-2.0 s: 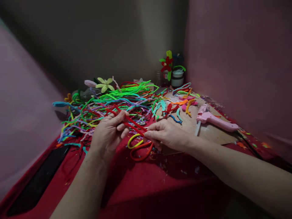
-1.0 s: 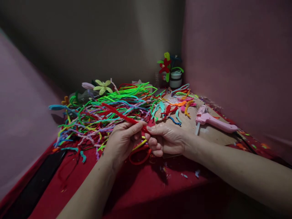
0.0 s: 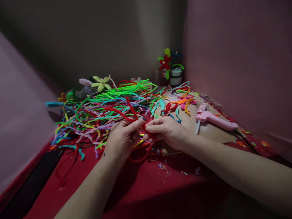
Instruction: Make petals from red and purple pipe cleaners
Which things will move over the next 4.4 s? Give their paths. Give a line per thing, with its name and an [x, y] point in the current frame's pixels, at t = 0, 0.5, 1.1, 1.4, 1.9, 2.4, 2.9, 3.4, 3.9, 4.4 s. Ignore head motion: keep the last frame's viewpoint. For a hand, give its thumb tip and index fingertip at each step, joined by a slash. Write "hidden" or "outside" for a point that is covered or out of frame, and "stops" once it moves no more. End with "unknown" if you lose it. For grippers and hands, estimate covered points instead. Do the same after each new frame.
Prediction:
red pipe cleaner: [140, 122] [141, 123] [144, 121] [147, 130] [143, 131] [143, 127] [142, 128] [145, 126] [145, 129] [147, 128]
left hand: [144, 121]/[138, 128] [146, 122]/[143, 126] [147, 129]/[146, 126] [143, 132]/[147, 133] [145, 131]/[141, 137] [145, 132]/[143, 134] [140, 124]/[137, 128] [143, 130]/[138, 138] [142, 128]/[140, 133] [147, 129]/[146, 130]
right hand: [146, 130]/[145, 133] [145, 132]/[147, 137] [148, 129]/[149, 132] [148, 134]/[150, 137] [148, 134]/[147, 139] [147, 134]/[149, 140] [144, 133]/[149, 138] [150, 125]/[141, 122] [145, 135]/[147, 142] [146, 136]/[148, 142]

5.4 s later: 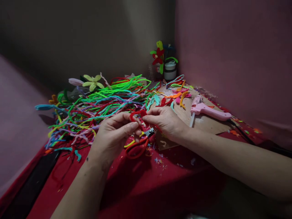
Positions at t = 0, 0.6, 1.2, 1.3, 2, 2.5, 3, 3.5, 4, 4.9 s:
red pipe cleaner: [138, 114] [140, 117] [143, 119] [144, 119] [148, 112] [146, 114] [146, 115] [145, 117] [141, 113] [141, 114]
left hand: [139, 127]/[137, 124] [141, 125]/[140, 123] [145, 130]/[145, 131] [145, 130]/[145, 133] [151, 131]/[148, 126] [148, 127]/[145, 121] [148, 126]/[143, 122] [146, 123]/[145, 126] [142, 122]/[139, 123] [141, 123]/[141, 123]
right hand: [144, 119]/[145, 122] [143, 124]/[145, 127] [146, 125]/[147, 127] [146, 125]/[148, 127] [147, 115]/[153, 117] [146, 117]/[152, 119] [146, 124]/[148, 122] [143, 116]/[151, 121] [143, 116]/[145, 121] [141, 118]/[142, 118]

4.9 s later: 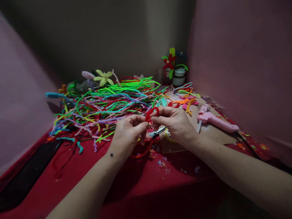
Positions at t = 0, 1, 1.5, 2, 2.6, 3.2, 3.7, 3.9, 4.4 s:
red pipe cleaner: [151, 114] [154, 115] [151, 119] [152, 121] [152, 118] [153, 113] [147, 120] [147, 120] [144, 122]
left hand: [150, 123]/[149, 123] [150, 123]/[150, 121] [153, 125]/[150, 125] [150, 128]/[147, 129] [153, 127]/[152, 128] [152, 127]/[148, 131] [145, 119]/[143, 122] [143, 120]/[142, 121] [142, 120]/[142, 122]
right hand: [152, 117]/[152, 118] [152, 121]/[152, 125] [152, 115]/[153, 118] [152, 119]/[154, 119] [152, 117]/[155, 119] [151, 116]/[150, 120] [144, 128]/[148, 136] [143, 129]/[144, 134] [141, 128]/[142, 131]

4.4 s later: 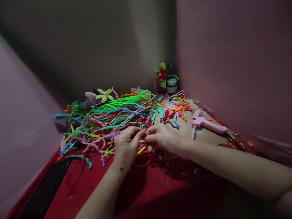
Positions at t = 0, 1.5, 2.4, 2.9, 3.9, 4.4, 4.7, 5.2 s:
red pipe cleaner: [145, 134] [151, 121] [151, 127] stops
left hand: [143, 132]/[143, 134] [144, 129]/[141, 128] [153, 134]/[151, 137] [152, 135]/[152, 135] [149, 134]/[150, 135] [151, 133]/[149, 138] [153, 132]/[150, 139] [151, 133]/[148, 140]
right hand: [143, 139]/[144, 142] [149, 126]/[153, 126] [149, 124]/[155, 130] [149, 126]/[154, 131] [152, 132]/[152, 132] [151, 123]/[152, 129] [151, 123]/[153, 131] [151, 120]/[150, 124]

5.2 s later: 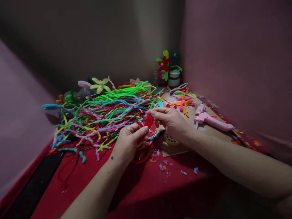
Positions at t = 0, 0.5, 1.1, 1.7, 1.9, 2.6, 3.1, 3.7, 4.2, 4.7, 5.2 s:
left hand: [149, 128]/[145, 136] [151, 129]/[146, 136] [148, 127]/[147, 132] [146, 125]/[144, 125] [146, 125]/[144, 125] [151, 128]/[148, 127] [151, 128]/[147, 127] [149, 129]/[147, 131] [149, 131]/[147, 122] [148, 131]/[152, 131] [149, 131]/[147, 135]
right hand: [151, 114]/[149, 118] [150, 116]/[153, 124] [151, 113]/[152, 122] [148, 122]/[153, 128] [148, 128]/[150, 129] [149, 126]/[152, 127] [150, 118]/[151, 126] [148, 126]/[149, 129] [148, 130]/[149, 131] [149, 129]/[152, 131] [150, 130]/[147, 132]

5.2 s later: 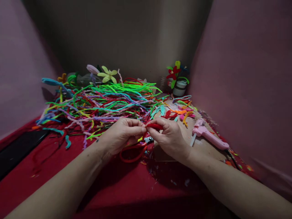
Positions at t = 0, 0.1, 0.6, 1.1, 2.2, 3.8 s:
red pipe cleaner: [153, 125] [153, 125] [155, 121] [154, 127] [138, 108] [172, 113]
red pipe cleaner: [133, 79] [133, 79] [133, 79] [133, 79] [133, 79] [133, 62]
left hand: [148, 130]/[145, 134] [148, 131]/[145, 135] [142, 126]/[146, 125] [147, 133]/[146, 141] [138, 118]/[133, 126] [130, 67]/[131, 68]
right hand: [149, 129]/[145, 130] [150, 129]/[147, 131] [150, 126]/[156, 131] [150, 130]/[147, 132] [153, 117]/[151, 126] [134, 143]/[140, 147]

